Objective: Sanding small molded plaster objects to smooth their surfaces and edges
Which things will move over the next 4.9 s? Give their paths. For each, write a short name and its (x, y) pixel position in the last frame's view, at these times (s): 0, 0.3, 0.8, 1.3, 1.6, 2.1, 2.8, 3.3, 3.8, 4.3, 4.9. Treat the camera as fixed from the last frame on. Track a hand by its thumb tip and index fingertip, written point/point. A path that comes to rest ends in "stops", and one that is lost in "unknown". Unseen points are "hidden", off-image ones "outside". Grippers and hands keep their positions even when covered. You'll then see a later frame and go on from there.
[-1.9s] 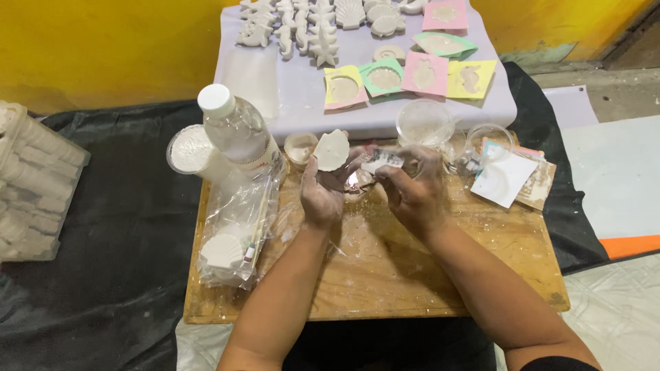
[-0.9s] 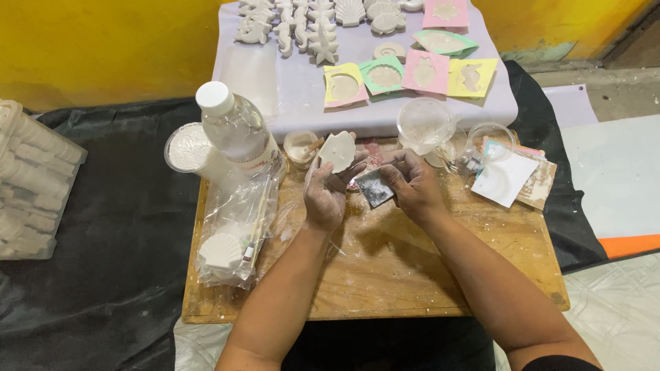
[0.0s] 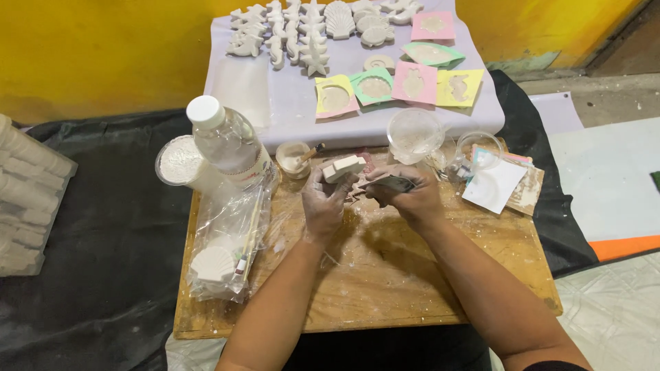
white plaster scallop shell: (343, 168) (344, 170) (335, 171) (346, 181) (348, 184) (350, 190) (352, 193) (354, 192) (352, 190) (355, 188) (352, 181)
dark folded sandpaper piece: (390, 182) (388, 181) (388, 177) (381, 177) (376, 184) (386, 175) (382, 184) (387, 172) (377, 186) (388, 173) (387, 177)
left hand: (356, 176)/(341, 168) (354, 177)/(338, 167) (325, 165)/(335, 168) (341, 166)/(350, 171) (346, 172)/(356, 174) (350, 179)/(358, 177) (356, 182)/(362, 176) (356, 183)/(362, 177) (354, 180)/(357, 176) (360, 183)/(366, 176) (333, 168)/(357, 170)
right hand: (365, 191)/(383, 191) (372, 189)/(387, 182) (377, 180)/(379, 179) (367, 183)/(375, 191) (363, 195)/(372, 195) (372, 182)/(382, 187) (365, 194)/(379, 195) (372, 178)/(386, 183) (365, 195)/(377, 191) (377, 176)/(386, 176) (380, 182)/(390, 182)

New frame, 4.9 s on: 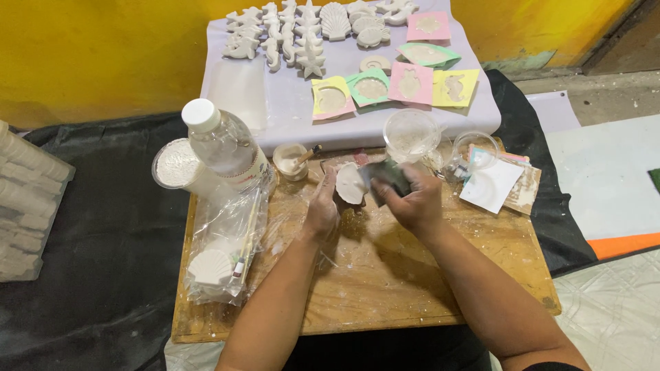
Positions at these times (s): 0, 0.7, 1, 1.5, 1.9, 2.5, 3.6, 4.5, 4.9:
white plaster scallop shell: (350, 183) (352, 181) (347, 185) (348, 190) (348, 188) (347, 188) (344, 183) (352, 195) (354, 196)
left hand: (330, 171)/(354, 173) (339, 173)/(353, 175) (346, 179)/(351, 173) (347, 184)/(352, 180) (349, 179)/(354, 177) (349, 181)/(356, 178) (337, 183)/(351, 167) (355, 195)/(362, 183) (357, 194)/(365, 183)
right hand: (377, 185)/(388, 184) (382, 175)/(394, 180) (371, 182)/(384, 188) (373, 187)/(384, 189) (378, 176)/(394, 184) (377, 175)/(388, 183) (376, 178)/(381, 184) (356, 202)/(387, 190) (353, 211)/(383, 193)

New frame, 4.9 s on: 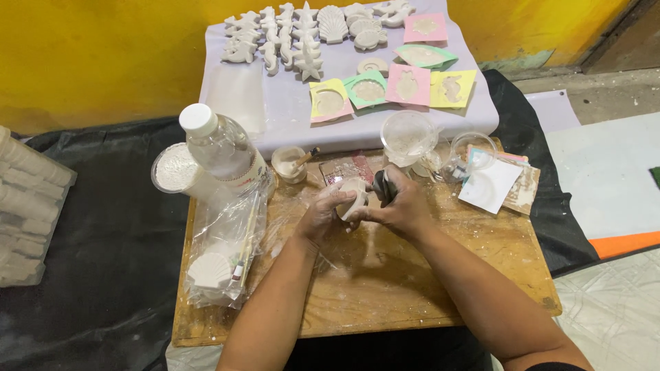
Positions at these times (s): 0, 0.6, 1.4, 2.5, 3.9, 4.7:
white plaster scallop shell: (352, 199) (351, 199) (350, 196) (347, 183) stops
dark folded sandpaper piece: (385, 187) (389, 182) (397, 177) (393, 177) stops
left hand: (355, 196)/(363, 185) (352, 197)/(360, 186) (353, 190)/(362, 181) (341, 185)/(352, 169) (344, 184)/(353, 166) (340, 180)/(351, 165)
right hand: (351, 214)/(380, 196) (357, 202)/(387, 192) (371, 175)/(391, 187) (386, 171)/(385, 182) (376, 174)/(381, 173) (369, 178)/(381, 181)

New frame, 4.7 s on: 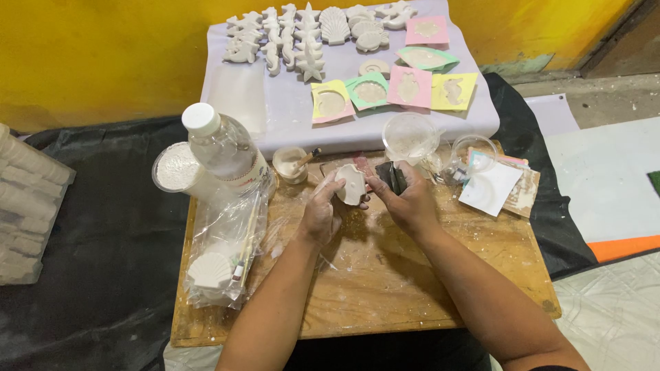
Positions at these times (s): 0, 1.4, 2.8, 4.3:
white plaster scallop shell: (350, 184) (356, 189) (350, 189) (353, 200)
left hand: (341, 180)/(353, 166) (348, 183)/(354, 172) (346, 177)/(355, 170) (353, 185)/(367, 185)
right hand: (371, 179)/(383, 182) (366, 184)/(390, 192) (360, 193)/(376, 185) (373, 174)/(387, 184)

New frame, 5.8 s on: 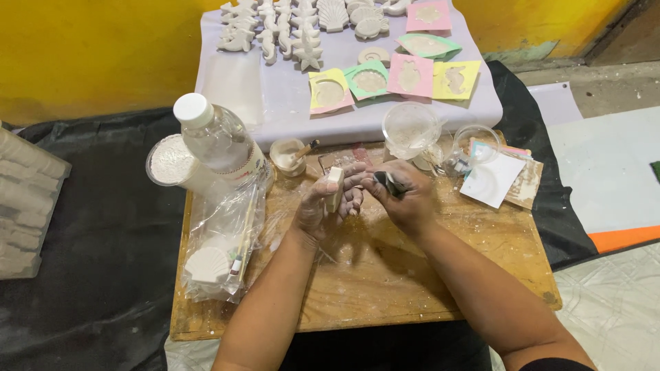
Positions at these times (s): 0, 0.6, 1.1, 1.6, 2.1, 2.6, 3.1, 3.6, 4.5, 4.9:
white plaster scallop shell: (333, 190) (322, 179) (333, 184) (336, 185) (332, 184) (342, 189) (344, 190) (348, 185) (347, 184) (341, 182)
dark folded sandpaper piece: (389, 183) (388, 186) (370, 214) (371, 213) (388, 192) (373, 200) (371, 202) (372, 211) (370, 212) (388, 187)
left hand: (334, 188)/(363, 166) (306, 165)/(349, 167) (317, 163)/(367, 159) (323, 170)/(365, 167) (305, 164)/(362, 157) (328, 163)/(367, 157) (334, 170)/(367, 170) (328, 167)/(369, 166) (320, 164)/(360, 172) (317, 164)/(355, 156)
right hand: (364, 181)/(367, 177) (361, 184)/(366, 174) (350, 220)/(346, 196) (355, 220)/(344, 186) (359, 193)/(363, 194) (352, 199)/(352, 171) (352, 201)/(347, 176) (347, 208)/(338, 187) (349, 211)/(341, 188) (365, 184)/(367, 170)

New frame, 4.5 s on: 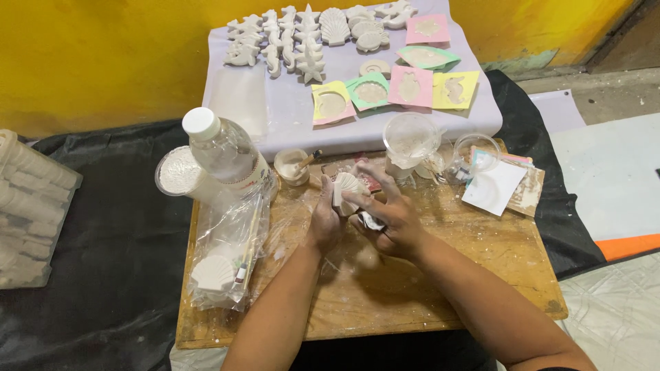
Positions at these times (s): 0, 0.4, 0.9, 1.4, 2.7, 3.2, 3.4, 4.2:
white plaster scallop shell: (349, 193) (344, 190) (344, 193) (358, 183) (361, 173) (355, 175) (339, 169) (316, 168)
dark folded sandpaper piece: (371, 220) (389, 196) (377, 196) (391, 185) (397, 181) (396, 183) (389, 186) (374, 194)
left hand: (323, 173)/(361, 181) (320, 173)/(357, 165) (325, 183)/(350, 154) (346, 177)/(354, 177) (368, 189)/(358, 170) (360, 182)/(354, 176) (349, 176)/(339, 173) (332, 171)/(317, 168)
right hand: (351, 219)/(343, 196) (367, 192)/(369, 179) (349, 203)/(359, 203) (360, 188)/(366, 182) (372, 181)/(377, 168) (369, 183)/(379, 166) (368, 192)/(376, 175) (368, 198)/(373, 196)

